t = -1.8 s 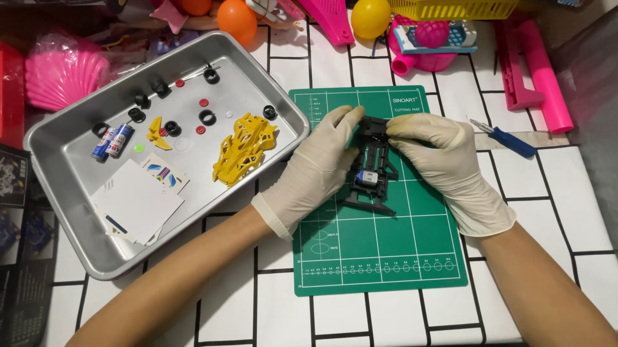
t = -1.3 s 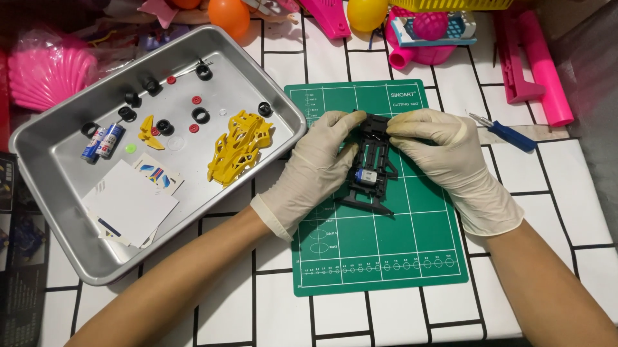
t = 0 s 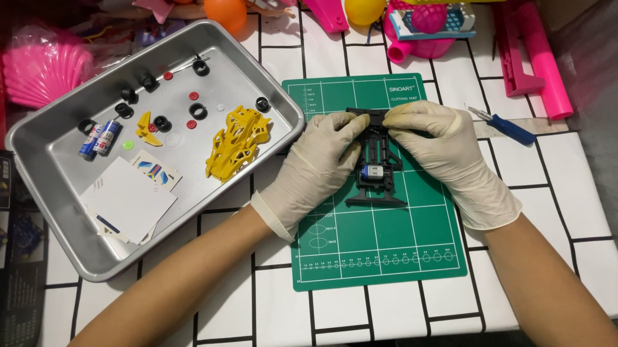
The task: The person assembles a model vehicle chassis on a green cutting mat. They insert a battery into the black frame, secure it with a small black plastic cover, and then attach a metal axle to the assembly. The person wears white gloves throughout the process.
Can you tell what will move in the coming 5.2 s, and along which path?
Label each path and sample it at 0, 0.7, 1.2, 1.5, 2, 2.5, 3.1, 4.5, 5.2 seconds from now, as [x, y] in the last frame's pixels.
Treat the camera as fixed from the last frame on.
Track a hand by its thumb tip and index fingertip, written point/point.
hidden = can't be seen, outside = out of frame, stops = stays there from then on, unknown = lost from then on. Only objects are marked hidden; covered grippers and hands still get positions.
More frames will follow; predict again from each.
left hand: [354, 144]/[369, 118] [356, 143]/[369, 119] [354, 146]/[367, 108] [356, 146]/[363, 115] [361, 150]/[364, 115] [379, 168]/[365, 113] [378, 148]/[372, 100] [320, 112]/[328, 107] [272, 95]/[263, 97]
right hand: [385, 128]/[384, 122] [385, 127]/[383, 124] [385, 128]/[382, 117] [387, 127]/[386, 118] [385, 129]/[386, 117] [386, 129]/[387, 119] [388, 126]/[389, 115] [387, 144]/[385, 125] [404, 142]/[402, 140]

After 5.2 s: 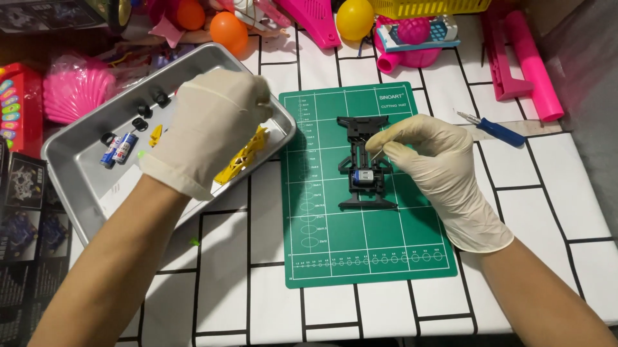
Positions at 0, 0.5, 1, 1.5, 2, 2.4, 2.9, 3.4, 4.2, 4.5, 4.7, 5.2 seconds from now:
thin metal axle: [377, 155] [378, 152] [374, 135] [369, 146] [369, 147] [371, 151] hidden hidden hidden hidden hidden hidden
small black wheel hub: hidden [261, 99] [303, 119] [357, 145] [357, 145] [357, 150] [360, 146] [359, 146] [357, 148] [357, 149] [360, 154] [359, 146]
left hand: [265, 106]/[258, 108] [259, 108]/[261, 103] [359, 137]/[358, 114] [361, 149]/[358, 126] [360, 148]/[359, 127] [361, 150]/[360, 134] [357, 149]/[357, 131] [355, 146]/[358, 126] [350, 150]/[359, 141] [352, 156]/[358, 139] [365, 162]/[361, 138] [359, 151]/[355, 132]
right hand: [381, 144]/[379, 142] [378, 139]/[376, 133] [383, 136]/[378, 132] [377, 150]/[373, 147] [380, 151]/[372, 147] [379, 149]/[369, 154] [377, 151]/[370, 148] [376, 150]/[370, 148] [376, 149]/[374, 153] [365, 151]/[364, 153] [367, 158]/[361, 151] [372, 150]/[370, 153]

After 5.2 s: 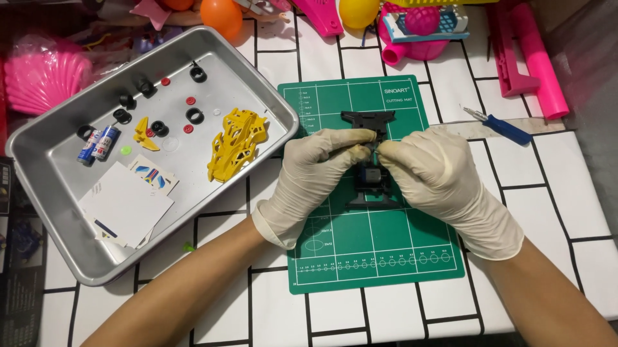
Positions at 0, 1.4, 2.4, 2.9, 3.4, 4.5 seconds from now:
small black wheel hub: [371, 146] [369, 152] [387, 142] [382, 148] [382, 147] [375, 150]
black rubber tire: [195, 116] [195, 116] hidden hidden [335, 107] [372, 159]
left hand: [371, 151]/[367, 131] [375, 155]/[371, 137] [241, 101]/[232, 90] [200, 115]/[199, 115] [329, 118]/[342, 96] [370, 161]/[372, 137]
right hand: [383, 150]/[381, 152] [384, 146]/[391, 155] [396, 141]/[396, 144] [392, 147]/[389, 152] [391, 149]/[389, 150] [382, 155]/[381, 158]

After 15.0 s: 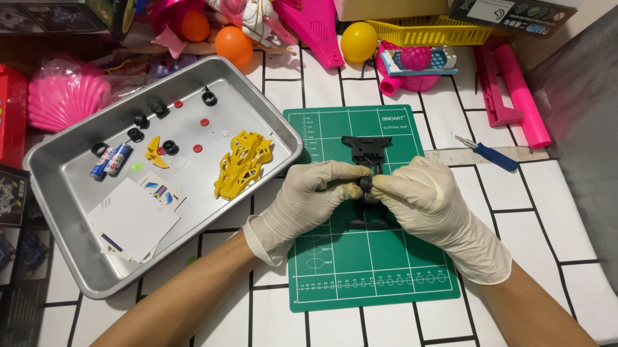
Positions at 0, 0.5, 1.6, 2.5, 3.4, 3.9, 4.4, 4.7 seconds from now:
left hand: [367, 188]/[367, 168] [366, 188]/[366, 171] [367, 189]/[365, 171] [368, 179]/[364, 163] [367, 187]/[366, 169] [369, 179]/[368, 163] [365, 178]/[366, 158] [368, 176]/[369, 156]
right hand: [375, 181]/[372, 183] [370, 181]/[366, 185] [368, 178]/[365, 186] [375, 172]/[375, 175] [378, 178]/[373, 184] [379, 174]/[378, 176] [377, 172]/[377, 175] [383, 171]/[380, 174]

